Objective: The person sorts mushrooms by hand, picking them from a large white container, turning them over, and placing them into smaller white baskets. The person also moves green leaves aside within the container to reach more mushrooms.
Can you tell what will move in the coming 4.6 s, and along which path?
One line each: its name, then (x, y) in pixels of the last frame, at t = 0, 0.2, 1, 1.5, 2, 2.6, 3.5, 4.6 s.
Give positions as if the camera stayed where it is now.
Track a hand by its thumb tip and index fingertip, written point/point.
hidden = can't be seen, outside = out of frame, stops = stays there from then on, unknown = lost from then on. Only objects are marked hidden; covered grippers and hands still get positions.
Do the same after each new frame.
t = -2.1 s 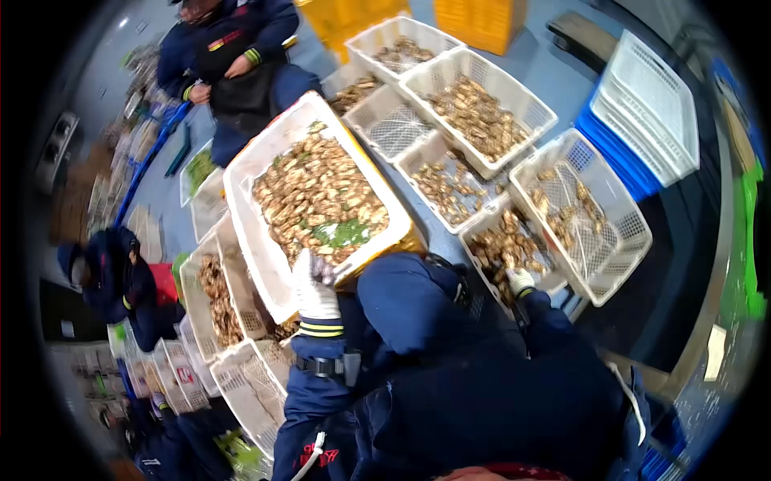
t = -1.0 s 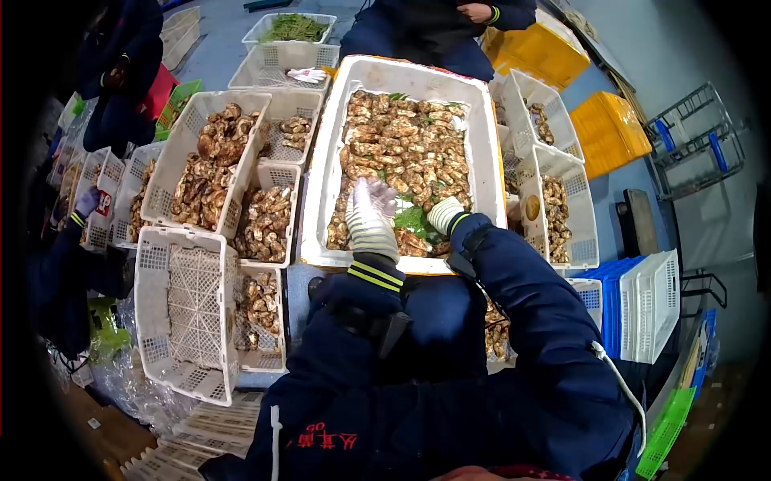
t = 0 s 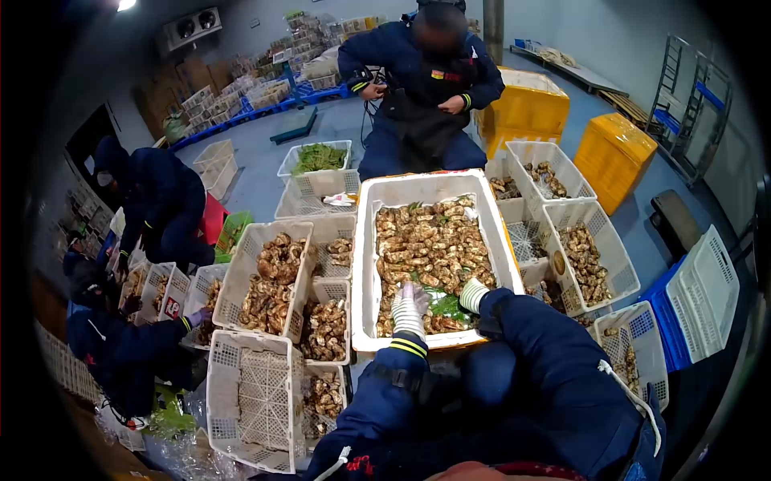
large thick brown mushroom: hidden hidden hidden hidden (458, 278) (448, 261) (432, 284) (432, 287)
left hand: (407, 285)/(415, 286) (410, 283)/(418, 285) (414, 280)/(421, 283) (417, 279)/(425, 280) (423, 276)/(430, 280) (407, 273)/(414, 269) (408, 271)/(417, 263) (411, 274)/(420, 268)
right hand: (469, 301)/(470, 299) (468, 302)/(470, 300) (472, 298)/(468, 293) (468, 301)/(469, 300) (466, 292)/(467, 291) (453, 238)/(465, 246) (435, 296)/(437, 272) (434, 298)/(433, 275)

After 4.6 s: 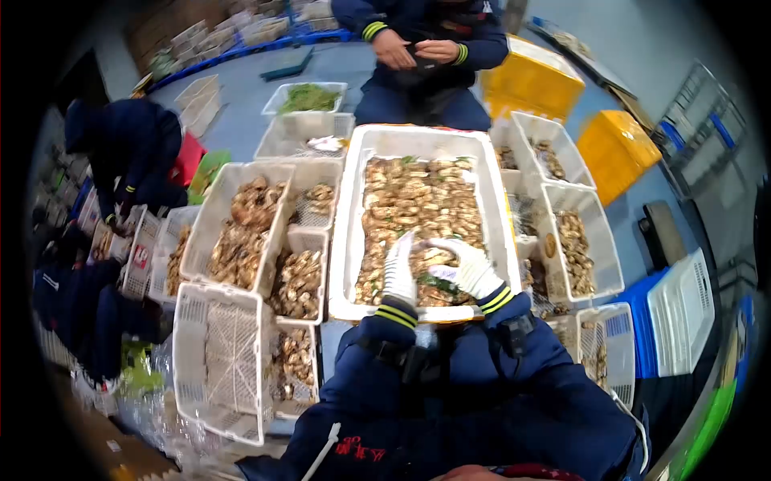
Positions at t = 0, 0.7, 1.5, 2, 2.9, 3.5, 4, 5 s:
large thick brown mushroom: (429, 257) (400, 282) (411, 258) (409, 259) (409, 256) (410, 253) (420, 249) (392, 262)
left hand: (407, 240)/(416, 233) (393, 260)/(395, 250) (416, 263)/(398, 252) (412, 265)/(394, 259) (413, 263)/(412, 258) (410, 263)/(416, 250) (415, 258)/(414, 242) (384, 265)/(385, 250)
right hand: (432, 272)/(433, 244) (413, 280)/(409, 270) (430, 261)/(428, 258) (430, 261)/(426, 259) (418, 279)/(430, 236) (420, 282)/(438, 234) (420, 271)/(434, 239) (457, 236)/(436, 249)

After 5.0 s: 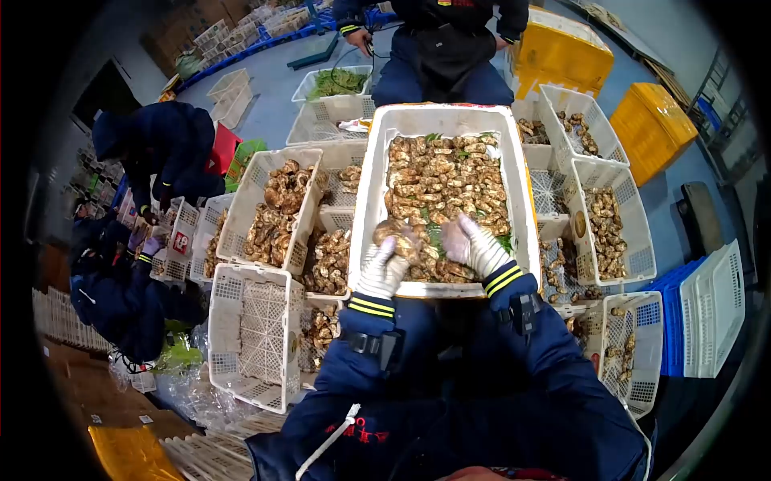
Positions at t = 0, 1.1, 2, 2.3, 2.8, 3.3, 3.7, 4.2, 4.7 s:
large thick brown mushroom: (398, 238) (321, 242) hidden hidden hidden hidden hidden hidden hidden
brown-capped mushroom: hidden (443, 255) (415, 253) (409, 246) (308, 270) hidden hidden hidden hidden
tan mottled mushroom: hidden hidden hidden hidden hidden hidden (428, 248) (414, 248) (321, 252)
left hand: (389, 241)/(392, 227) (334, 258)/(320, 244) (398, 232)/(414, 243) (391, 236)/(396, 230) (294, 269)/(299, 266) (345, 229)/(351, 221) (383, 237)/(390, 233) (385, 238)/(386, 232) (308, 244)/(311, 239)
right hand: (465, 213)/(446, 225) (457, 267)/(464, 272) (425, 240)/(407, 250) (434, 230)/(412, 249) (440, 250)/(443, 245) (425, 252)/(431, 232) (421, 255)/(434, 243) (415, 247)/(430, 254) (427, 235)/(435, 230)

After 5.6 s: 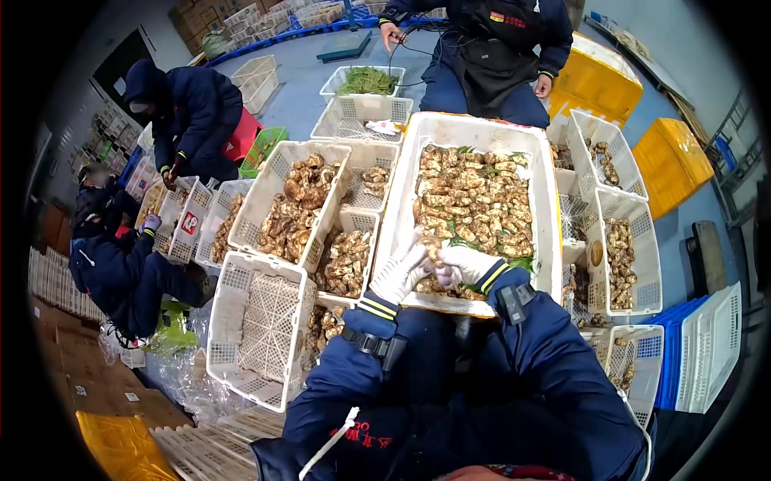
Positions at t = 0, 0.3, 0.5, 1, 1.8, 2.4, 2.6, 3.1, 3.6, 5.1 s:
tan mottled mushroom: (431, 249) (363, 238) (298, 236) hidden hidden hidden hidden hidden hidden hidden
brown-capped mushroom: hidden hidden hidden (444, 258) (431, 245) (489, 234) (581, 243) (598, 252) hidden hidden
left hand: (418, 248)/(423, 232) (352, 234)/(359, 228) (290, 229)/(305, 228) (375, 229)/(381, 223) (421, 250)/(426, 239) (409, 239)/(419, 236) (406, 241)/(409, 240) (452, 270)/(454, 254) (173, 258)/(178, 231) (451, 230)/(458, 229)
right hand: (441, 250)/(433, 262) (447, 245)/(446, 255) (446, 257)/(448, 252) (445, 265)/(446, 258) (434, 262)/(438, 235) (490, 232)/(496, 215) (576, 249)/(579, 243) (597, 262)/(604, 256) (594, 243)/(594, 231) (508, 271)/(502, 267)

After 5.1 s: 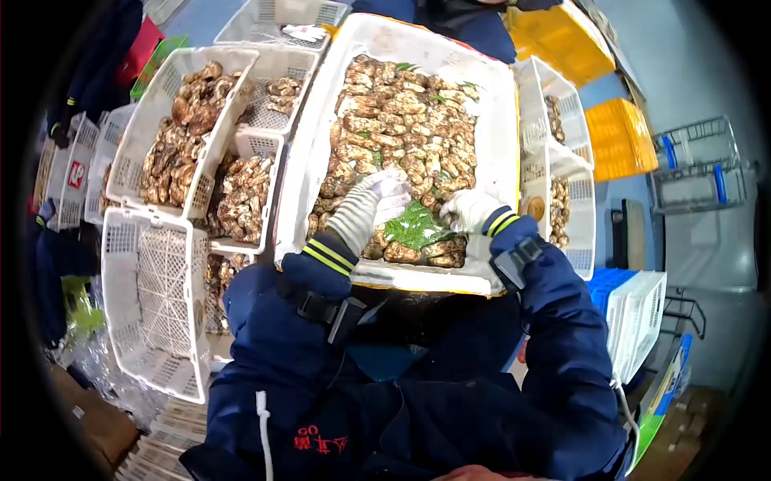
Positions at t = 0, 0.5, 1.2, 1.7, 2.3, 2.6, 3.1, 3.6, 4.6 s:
tan mottled mushroom: (449, 218) (411, 204) (384, 190) (387, 200) (384, 193) (380, 192) (384, 194) (422, 234) (437, 222)
thick-stemmed tan mushroom: hidden hidden (441, 215) (404, 191) (402, 190) (399, 189) (401, 191) (448, 230) (461, 218)
dark-capped mushroom: (447, 251) (447, 251) (447, 251) (447, 251) (436, 254) (439, 253) (455, 212) (516, 238) (546, 223)
left hand: (391, 176)/(398, 173) (410, 199)/(411, 194) (402, 180)/(406, 171) (395, 177)/(411, 174) (392, 166)/(407, 166) (389, 163)/(400, 161) (390, 166)/(400, 164) (421, 203)/(443, 193) (432, 185)/(459, 179)
right hand: (450, 228)/(441, 220) (422, 201)/(420, 186) (449, 217)/(435, 202) (431, 165)/(420, 160) (440, 254)/(434, 247) (443, 265)/(435, 251) (455, 208)/(451, 205) (510, 210)/(499, 196) (524, 215)/(500, 199)

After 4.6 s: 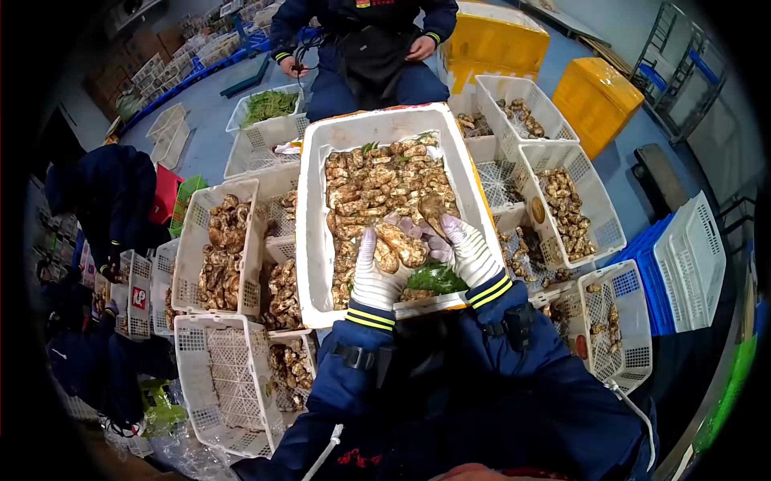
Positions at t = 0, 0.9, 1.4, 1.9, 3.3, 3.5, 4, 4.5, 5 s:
tan mottled mushroom: (385, 254) (409, 246) (502, 242) (544, 328) hidden hidden hidden hidden hidden
thick-stemmed tan mushroom: (404, 244) (415, 242) (516, 239) (548, 325) hidden hidden hidden hidden hidden
dark-capped mushroom: (434, 215) (423, 227) (523, 216) (546, 316) hidden hidden hidden hidden hidden
small tan mushroom: hidden hidden hidden hidden (376, 241) (361, 242) (353, 237) (374, 236) (375, 239)
stout brown mushroom: (417, 293) (417, 293) (417, 293) (417, 293) (417, 293) (417, 293) (404, 293) (400, 232) (383, 241)
left hand: (364, 229)/(394, 217) (392, 229)/(412, 228) (366, 228)/(388, 224) (341, 236)/(355, 229) (366, 225)/(377, 228) (348, 220)/(355, 219) (335, 217)/(346, 217) (363, 220)/(377, 214) (367, 220)/(377, 218)
right hand: (446, 218)/(432, 216) (404, 257)/(435, 210) (536, 228)/(508, 207) (556, 317)/(558, 323) (376, 222)/(375, 223) (401, 282)/(393, 274) (411, 293)/(400, 293) (404, 232)/(400, 210) (376, 249)/(384, 223)

